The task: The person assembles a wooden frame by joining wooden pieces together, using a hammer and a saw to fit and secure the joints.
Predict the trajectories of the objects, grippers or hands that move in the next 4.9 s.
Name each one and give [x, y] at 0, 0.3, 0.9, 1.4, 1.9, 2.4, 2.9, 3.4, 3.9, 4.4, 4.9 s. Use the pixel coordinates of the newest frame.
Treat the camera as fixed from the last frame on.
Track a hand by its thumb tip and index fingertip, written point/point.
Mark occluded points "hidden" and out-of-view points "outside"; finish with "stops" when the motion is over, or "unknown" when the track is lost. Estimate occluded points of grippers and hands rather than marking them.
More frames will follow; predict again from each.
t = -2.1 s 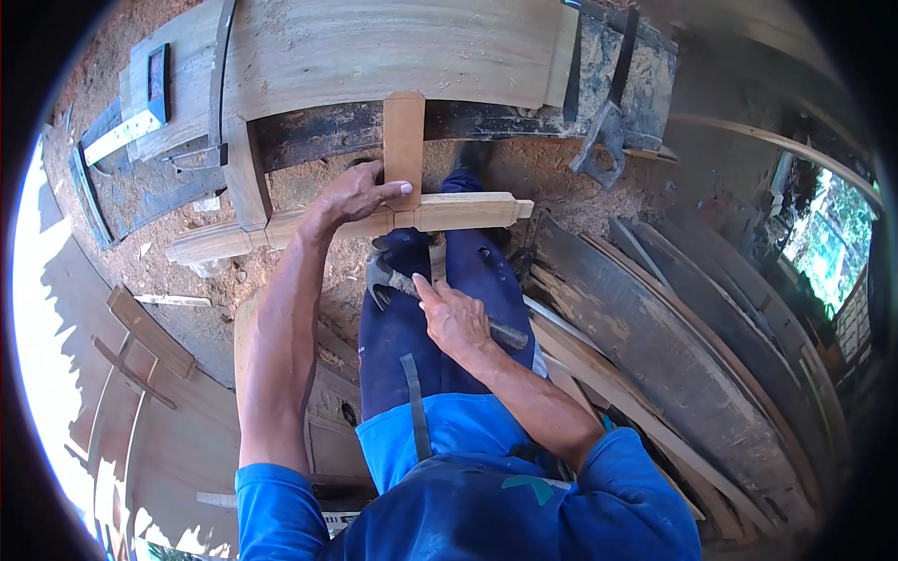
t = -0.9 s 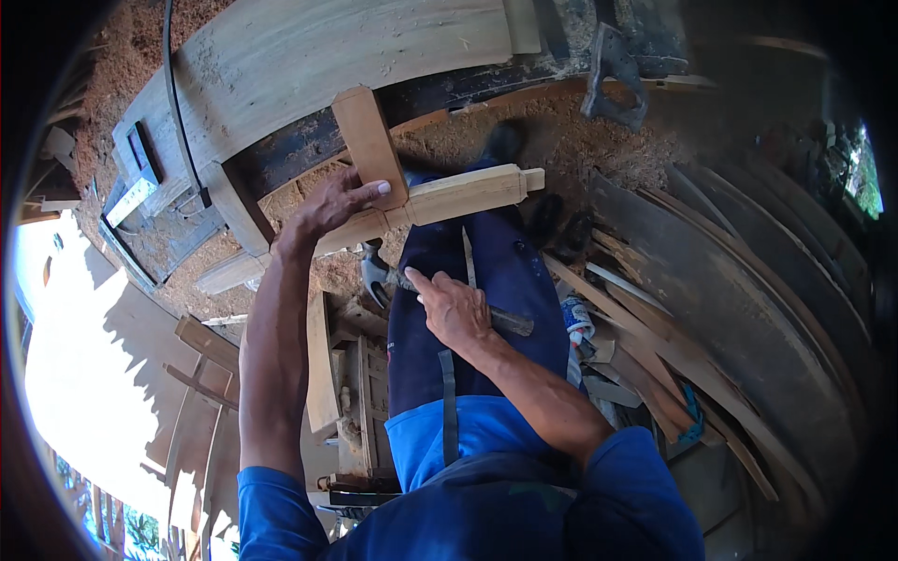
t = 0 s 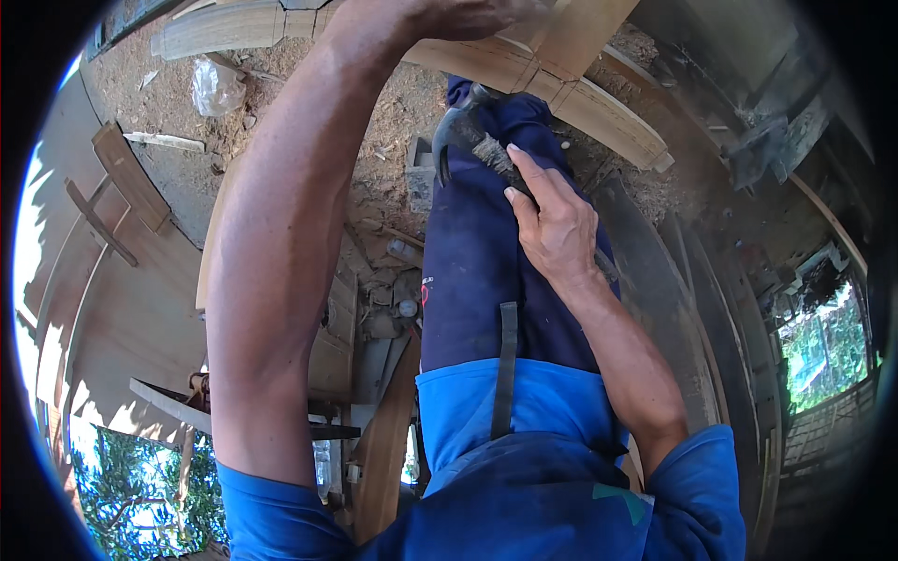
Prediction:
claw hammer: [508, 168] [514, 169] [521, 182] [550, 245] [598, 258] [764, 212] [770, 166] [768, 155] [781, 171] stops
hand saw with wooden handle: [783, 123] [783, 123] [783, 123] [783, 123] [783, 123] [783, 123] [783, 123] [783, 123] [784, 131] [779, 123] [828, 262]
left hand: [541, 14]/[505, 12] [507, 61]/[513, 38] [490, 98]/[512, 44] [494, 94]/[521, 39] [502, 91]/[527, 27] [557, 66]/[502, 24] [567, 75]/[520, 38] [557, 87]/[521, 32] [617, 11]/outside unknown
right hand: [515, 194]/[514, 151] [519, 189]/[516, 148] [517, 198]/[515, 156] [540, 250]/[531, 217] [580, 267]/[591, 242] [747, 209]/[753, 206] [755, 169]/[764, 169] [756, 155]/[766, 159] [719, 159]/[756, 141] [707, 150]/[748, 116] [726, 312]/[768, 310]

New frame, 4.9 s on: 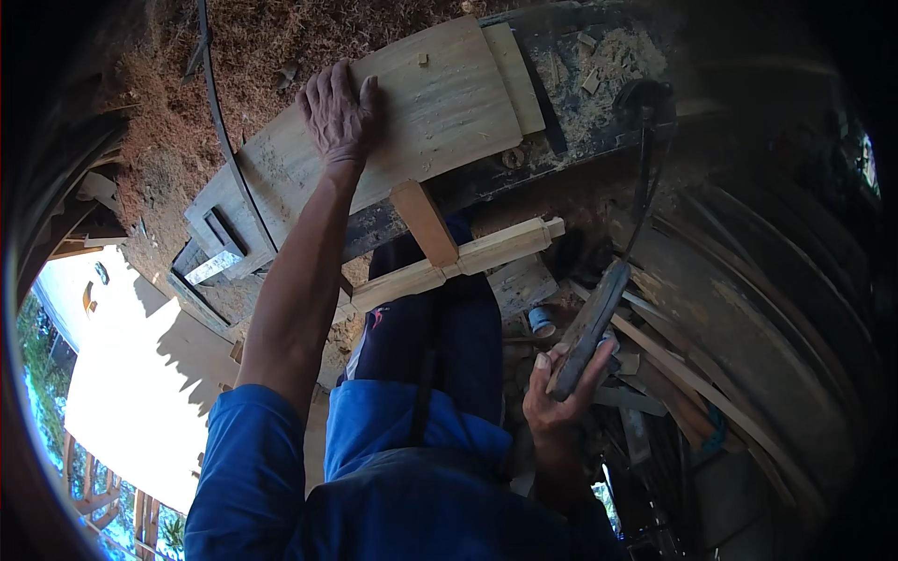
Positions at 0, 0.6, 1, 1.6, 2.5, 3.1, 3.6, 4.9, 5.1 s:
hand saw with wooden handle: [622, 266] [476, 327] [475, 316] [473, 293] [466, 286] [470, 291] [446, 353] [398, 320] [398, 334]
left hand: [378, 80]/[344, 59] [384, 83]/[346, 60] [383, 84]/[343, 61] [387, 84]/[345, 59] [381, 85]/[342, 59] [383, 83]/[344, 59] [389, 79]/[350, 55] [375, 86]/[343, 77] [370, 84]/[341, 73]
right hand: [542, 358]/[600, 331] [475, 408]/[498, 377] [473, 394]/[496, 361] [469, 357]/[491, 326] [464, 353]/[486, 317] [476, 364]/[500, 327] [466, 448]/[484, 400] [451, 402]/[451, 343] [451, 412]/[445, 354]

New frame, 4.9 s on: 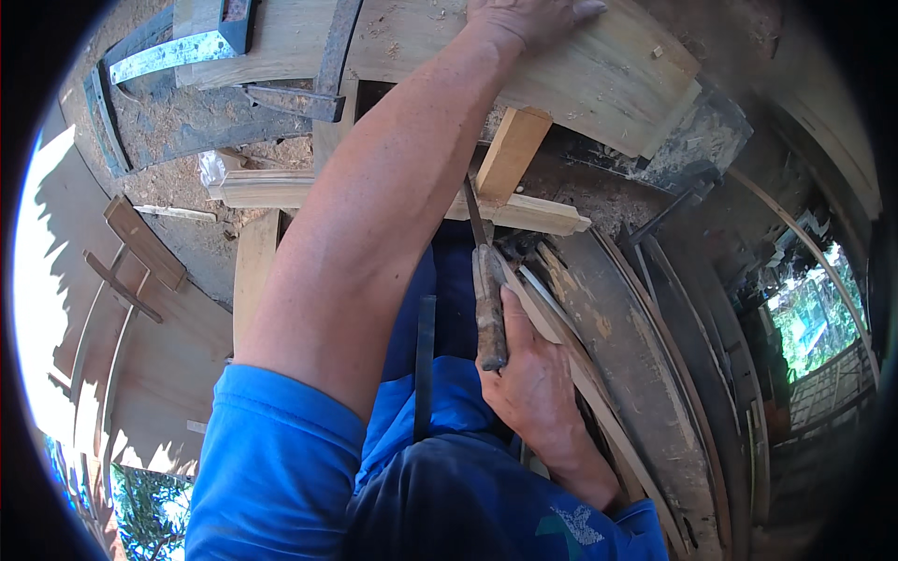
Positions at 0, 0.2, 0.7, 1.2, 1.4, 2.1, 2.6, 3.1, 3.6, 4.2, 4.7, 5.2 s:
hand saw with wooden handle: [483, 252] [487, 271] [484, 244] [491, 236] [489, 236] [486, 224] [493, 246] [503, 258] [505, 296] [498, 262] [523, 298] [515, 258]
left hand: [600, 3]/outside outside outside outside stops
right hand: [486, 366]/[510, 297] [484, 377]/[511, 310] [487, 333]/[509, 268] [494, 341]/[511, 274] [492, 349]/[516, 278] [494, 331]/[518, 261] [494, 336]/[514, 274] [513, 369]/[529, 299] [512, 408]/[537, 346] [489, 371]/[517, 296] [513, 396]/[541, 326] [509, 359]/[529, 290]

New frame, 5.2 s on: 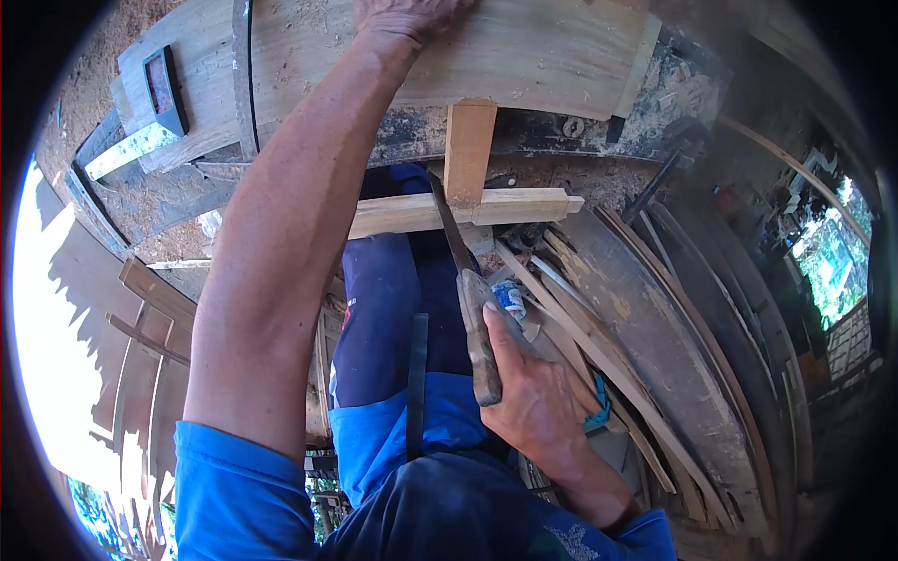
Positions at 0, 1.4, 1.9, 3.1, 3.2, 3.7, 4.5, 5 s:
claw hammer: [659, 178] [665, 161] [679, 140] hidden hidden [785, 47] hidden hidden
hand saw with wooden handle: [467, 273] [643, 107] [643, 107] [643, 107] [643, 107] hidden hidden hidden
long metal bar clamp: [243, 49] [238, 3] outside hidden hidden hidden outside outside
right hand: [484, 373]/[492, 302] [650, 184]/[679, 159] [673, 150]/[686, 150] [705, 347]/[714, 330] [742, 336]/[747, 318] unknown

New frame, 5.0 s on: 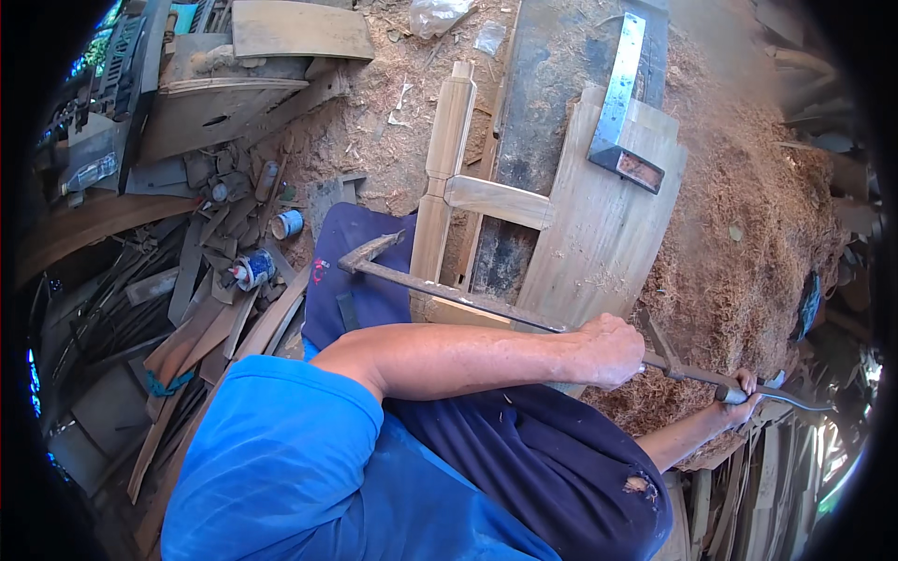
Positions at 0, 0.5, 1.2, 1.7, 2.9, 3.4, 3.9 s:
claw hammer: [738, 393] [746, 402] [676, 397] [656, 397] [716, 386] [716, 385] [661, 405]
long metal bar clamp: [631, 355] [631, 362] [643, 352] [634, 355] [613, 341] [606, 347] [619, 354]
left hand: [627, 373]/[612, 360] [627, 370]/[617, 359] [626, 365]/[609, 346] [623, 374]/[602, 346] [613, 371]/[596, 340] [606, 362]/[587, 344] [598, 362]/[578, 344]
right hand: [762, 394]/[753, 392] [771, 401]/[764, 398] [682, 393]/[687, 377] [658, 394]/[664, 376] [736, 380]/[738, 368] [740, 380]/[738, 370] [663, 408]/[668, 389]

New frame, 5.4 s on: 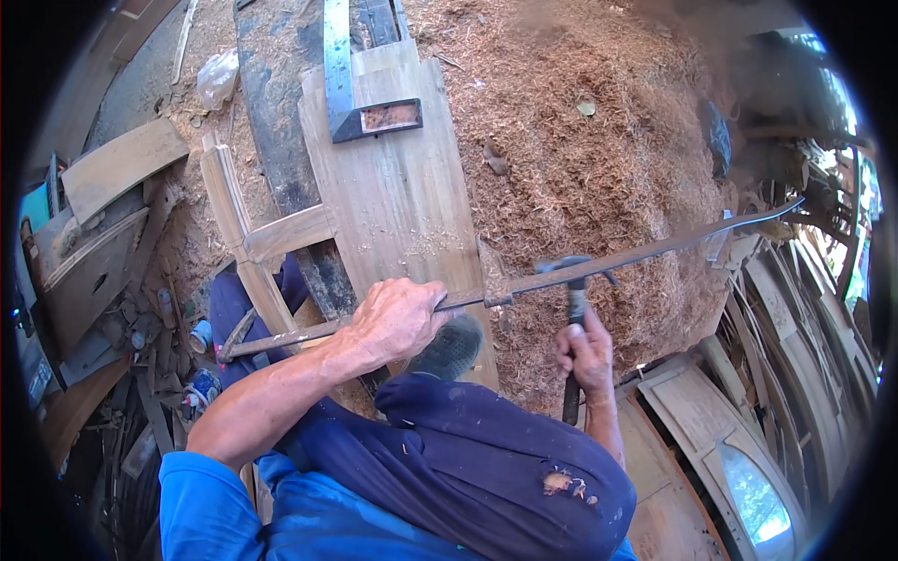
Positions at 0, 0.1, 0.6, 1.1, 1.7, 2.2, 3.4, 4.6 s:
claw hammer: [575, 325] [612, 325] [560, 322] [580, 331] [522, 395] [483, 432] hidden hidden
hand saw with wooden handle: hidden hidden hidden hidden hidden hidden [435, 532] [286, 409]
long metal bar clamp: [491, 293] [496, 288] [493, 281] [485, 285] [448, 276] [409, 252] [408, 291] [408, 291]
left hand: [457, 314]/[428, 309] [459, 313]/[430, 306] [458, 313]/[431, 307] [461, 307]/[435, 304] [321, 329]/[312, 315] [313, 328]/[305, 303] [274, 249]/[296, 216] [275, 251]/[276, 202]
right hand: [575, 327]/[575, 298] [601, 316]/[606, 290] [547, 334]/[554, 301] [566, 329]/[573, 310] [419, 418]/[426, 415] [444, 313]/[451, 311] outside [262, 468]/[295, 450]

